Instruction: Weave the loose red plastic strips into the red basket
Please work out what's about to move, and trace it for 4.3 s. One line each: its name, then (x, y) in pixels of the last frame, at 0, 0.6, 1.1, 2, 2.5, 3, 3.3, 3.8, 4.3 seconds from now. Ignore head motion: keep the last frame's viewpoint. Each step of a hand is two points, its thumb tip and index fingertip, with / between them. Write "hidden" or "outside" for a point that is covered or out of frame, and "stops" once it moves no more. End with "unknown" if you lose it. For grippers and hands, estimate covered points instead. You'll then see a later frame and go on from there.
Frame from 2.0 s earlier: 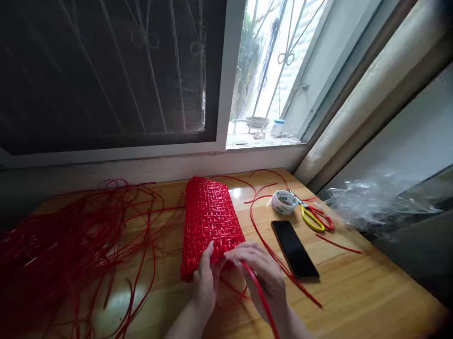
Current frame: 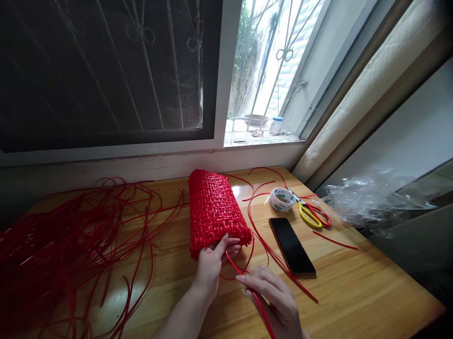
red woven basket: (215, 211) (214, 206) (211, 206) (212, 201) (235, 207) (236, 210) (238, 208) (240, 210) (234, 209)
red plastic strip: (253, 294) (232, 292) (228, 286) (244, 305) (239, 294) (236, 286) (235, 282) (233, 242) (239, 247)
left hand: (230, 234)/(234, 237) (227, 228)/(230, 228) (222, 224)/(224, 224) (231, 219)/(235, 226) unknown
right hand: (248, 291)/(236, 280) (236, 326)/(231, 319) (230, 307)/(223, 310) (230, 226)/(236, 202) (220, 252)/(215, 245) (237, 252)/(234, 252) (241, 248)/(238, 250) (243, 250)/(238, 253) (238, 261)/(237, 263)

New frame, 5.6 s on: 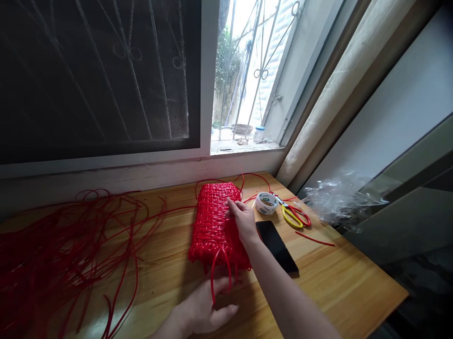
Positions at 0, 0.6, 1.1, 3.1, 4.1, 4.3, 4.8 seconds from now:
red plastic strip: (232, 250) (224, 254) (228, 254) (253, 272) (272, 288) (268, 294) (257, 295)
left hand: (234, 313)/(242, 282) (229, 312)/(234, 285) (236, 306)/(240, 298) (227, 272)/(237, 262) (225, 250)/(230, 250) stops
right hand: (230, 198)/(228, 209) (220, 207)/(225, 220) (221, 206)/(225, 218) (249, 224)/(245, 220) (248, 247)/(242, 243) (244, 248)/(236, 246) (244, 249)/(235, 248)

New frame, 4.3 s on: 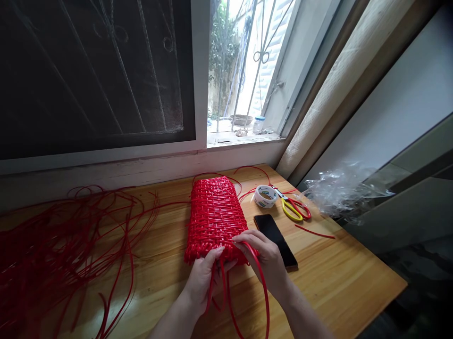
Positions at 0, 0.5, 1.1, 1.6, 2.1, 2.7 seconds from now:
red plastic strip: (266, 292) (254, 293) (255, 295) (241, 292) (238, 293) (234, 293)
left hand: (223, 246)/(229, 245) (222, 247)/(228, 244) (222, 244)/(229, 243) (220, 242)/(226, 242) (220, 244)/(225, 248) (221, 267)/(224, 263)
right hand: (241, 244)/(233, 242) (241, 245)/(231, 245) (238, 246)/(230, 247) (240, 246)/(232, 242) (237, 269)/(234, 263) (223, 250)/(218, 252)

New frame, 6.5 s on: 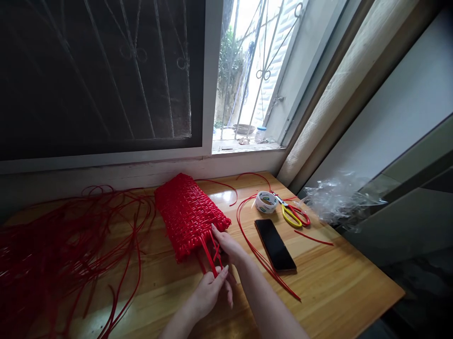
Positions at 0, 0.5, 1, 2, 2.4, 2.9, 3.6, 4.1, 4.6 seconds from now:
red plastic strip: (214, 256) (217, 255) (219, 254) (219, 253) (220, 254) (221, 257) (220, 247) (223, 252) (217, 260)
left hand: (229, 265)/(235, 287) (229, 270)/(235, 291) (233, 269)/(238, 284) (230, 264)/(237, 274) (235, 272)/(241, 277) (233, 275)/(241, 273) (233, 268)/(240, 266) (239, 298)/(246, 267) (207, 239)/(209, 233)
right hand: (212, 223)/(216, 242) (210, 227)/(226, 241) (211, 227)/(226, 244) (211, 229)/(220, 236) (209, 223)/(215, 238) (214, 236)/(213, 232) (222, 220)/(219, 228) (219, 210)/(217, 218) (210, 217)/(208, 222)

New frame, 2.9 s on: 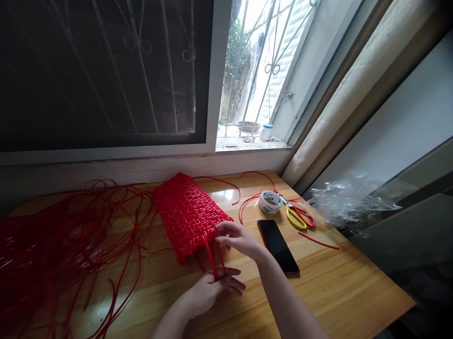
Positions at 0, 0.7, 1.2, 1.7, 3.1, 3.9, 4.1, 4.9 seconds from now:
red plastic strip: (222, 257) (221, 247) (224, 252) (218, 259) (202, 267) (203, 261) stops
left hand: (234, 276)/(242, 274) (234, 269)/(241, 267) (240, 301)/(248, 268) (208, 238)/(210, 232) (206, 237)/(206, 242) (203, 239)/(199, 232) unknown
right hand: (216, 235)/(214, 231) (225, 220)/(221, 228) (222, 209)/(219, 217) (212, 215)/(209, 221) (208, 222)/(200, 214) (214, 231)/(212, 228) (212, 228)/(212, 230) (211, 237)/(203, 240)

